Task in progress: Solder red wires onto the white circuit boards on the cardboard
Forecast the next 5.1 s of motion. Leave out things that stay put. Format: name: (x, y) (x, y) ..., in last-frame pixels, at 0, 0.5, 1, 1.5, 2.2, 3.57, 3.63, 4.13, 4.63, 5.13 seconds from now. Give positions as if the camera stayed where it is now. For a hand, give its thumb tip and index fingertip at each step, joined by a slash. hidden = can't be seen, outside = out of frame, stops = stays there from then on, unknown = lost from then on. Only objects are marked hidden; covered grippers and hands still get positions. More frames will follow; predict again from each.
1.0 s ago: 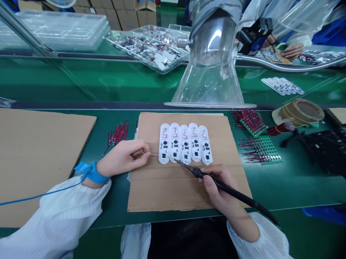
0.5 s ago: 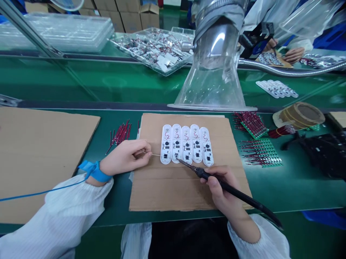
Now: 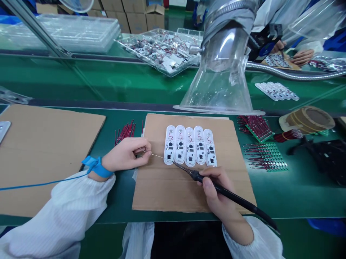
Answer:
black soldering iron: (217, 187) (216, 187) (214, 186) (212, 186) (222, 179) (253, 123) (251, 124) (266, 184) (259, 180) (261, 181)
thin solder wire: (157, 156) (158, 157) (158, 157) (157, 157) (150, 146) (128, 99) (127, 97) (145, 146) (119, 133) (183, 153)
brown cardboard sheet: (192, 163) (192, 163) (192, 163) (192, 163) (192, 163) (182, 116) (177, 117) (190, 158) (192, 157) (195, 157)
panel of five white circuit boards: (190, 147) (190, 147) (190, 147) (190, 147) (190, 147) (189, 97) (190, 91) hidden hidden hidden
right hand: (200, 177)/(200, 176) (198, 178)/(198, 175) (196, 178)/(196, 175) (195, 178)/(194, 175) (211, 176)/(209, 166) (244, 111)/(248, 106) (241, 108)/(245, 104) (250, 172)/(252, 163) (244, 168)/(243, 162) (248, 169)/(245, 164)

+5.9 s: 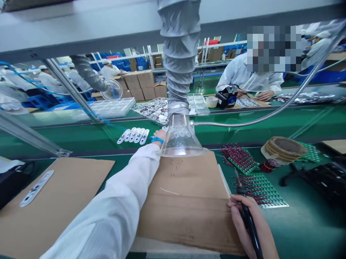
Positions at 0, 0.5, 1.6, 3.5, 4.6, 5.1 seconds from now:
black soldering iron: (247, 214) (247, 214) (246, 213) (245, 214) (207, 196) (207, 196)
thin solder wire: (170, 191) (170, 191) (170, 191) (170, 191) (170, 191) (164, 201)
pair of white circuit boards: hidden hidden (163, 162) (189, 167) (194, 176) (192, 177)
right hand: (231, 203)/(229, 197) (233, 204)/(236, 193) (229, 204)/(230, 194) (232, 205)/(229, 198) (196, 193)/(193, 184) (197, 194)/(194, 184)

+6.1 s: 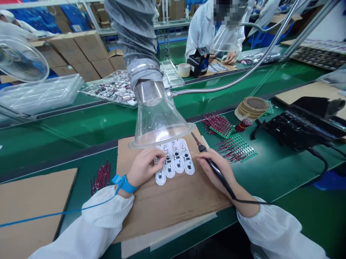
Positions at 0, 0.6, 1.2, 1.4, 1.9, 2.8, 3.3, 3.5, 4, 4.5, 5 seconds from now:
black soldering iron: (213, 165) (225, 159) (220, 159) (222, 158) (216, 159) (212, 150) (209, 154) (208, 154) (207, 154) (206, 156) (203, 157)
thin solder wire: (172, 157) (170, 150) (170, 150) (168, 150) (166, 151) (154, 149) (154, 150) (153, 150) (153, 151) (153, 152) (145, 153)
left hand: (163, 156)/(163, 160) (160, 152)/(160, 155) (163, 152)/(163, 154) (161, 152)/(160, 155) (162, 153)/(162, 156) (157, 149)/(156, 152) (158, 150)/(157, 154) (158, 150)/(158, 153) (157, 150)/(156, 154) (158, 151)/(157, 155) (154, 152)/(152, 154)
right hand: (200, 159)/(197, 157) (218, 152)/(215, 155) (213, 154)/(211, 156) (217, 153)/(213, 155) (209, 155)/(208, 156) (206, 143)/(204, 149) (200, 149)/(200, 153) (200, 149)/(200, 153) (199, 149)/(199, 153) (196, 151)/(197, 155) (194, 154)/(193, 155)

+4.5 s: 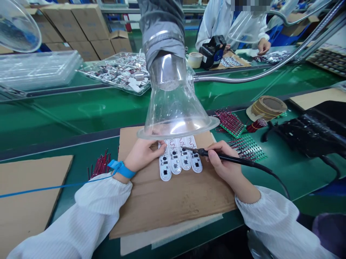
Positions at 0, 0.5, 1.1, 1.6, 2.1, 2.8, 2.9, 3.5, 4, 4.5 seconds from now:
black soldering iron: (218, 155) (216, 156) (213, 159) (212, 154) (209, 155) (208, 157) (208, 157) (213, 156) (205, 161) (204, 162)
thin solder wire: (172, 147) (168, 147) (168, 148) (165, 148) (165, 148) (165, 148) (164, 148) (164, 146) (159, 150) (159, 151)
left hand: (164, 145)/(163, 149) (160, 146)/(157, 148) (162, 146)/(160, 149) (157, 145)/(155, 146) (159, 144)/(158, 145) (160, 143)/(158, 144) (158, 144)/(155, 146) (157, 143)/(155, 145) (154, 148)/(152, 148) (153, 148)/(151, 149)
right hand: (208, 149)/(207, 153) (206, 152)/(203, 152) (200, 154)/(199, 155) (205, 147)/(202, 152) (198, 150)/(196, 153) (197, 153)/(195, 154) (197, 153)/(195, 154) (204, 150)/(201, 152) (194, 155)/(192, 157) (192, 158)/(191, 158)

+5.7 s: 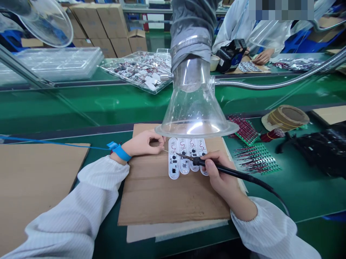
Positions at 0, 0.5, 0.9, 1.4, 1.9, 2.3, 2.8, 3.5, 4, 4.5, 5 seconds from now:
black soldering iron: (216, 166) (211, 167) (211, 168) (235, 169) (264, 200) (261, 204) (259, 203) (257, 203) (255, 202) (259, 199) (244, 195)
thin solder wire: (168, 151) (167, 152) (167, 152) (170, 151) (207, 174) (205, 175) (205, 174) (205, 174) (203, 174) (194, 168) (195, 169)
left hand: (162, 149)/(159, 149) (161, 150)/(159, 150) (165, 150)/(160, 149) (169, 149)/(163, 151) (204, 171)/(204, 173) (200, 171)/(201, 172) (200, 171)/(200, 173) (199, 170)/(198, 173) (198, 170)/(196, 174) (189, 165)/(190, 166) (190, 166)/(189, 168)
right hand: (203, 160)/(201, 160) (196, 162)/(194, 162) (196, 162)/(194, 163) (224, 163)/(219, 159) (246, 188)/(249, 186) (245, 190)/(245, 193) (242, 190)/(240, 191) (239, 190)/(236, 190) (237, 191)/(234, 190) (243, 186)/(239, 186) (228, 182)/(227, 184)

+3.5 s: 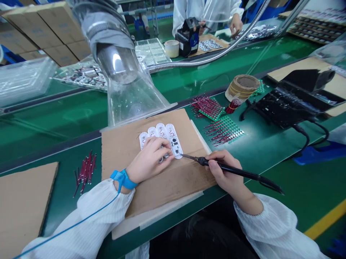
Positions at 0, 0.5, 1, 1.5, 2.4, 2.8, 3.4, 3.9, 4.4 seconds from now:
black soldering iron: (222, 166) (219, 166) (220, 163) (210, 163) (209, 163) (207, 163) (204, 164) (212, 163) (209, 163)
thin solder wire: (176, 155) (176, 156) (166, 153) (168, 154) (168, 154) (167, 154) (166, 156) (170, 153) (170, 154)
left hand: (171, 154)/(170, 157) (170, 154)/(170, 158) (161, 152)/(162, 152) (163, 153)/(162, 155) (164, 153)/(163, 155) (165, 154)/(163, 155) (164, 155)/(162, 157) (166, 152)/(164, 154) (168, 154)/(166, 155)
right hand: (206, 160)/(206, 161) (204, 162)/(204, 162) (206, 156)/(206, 157) (196, 156)/(197, 158) (194, 156)/(195, 159) (192, 158)/(193, 159) (188, 162)/(190, 161) (200, 155)/(199, 159) (196, 156)/(196, 159)

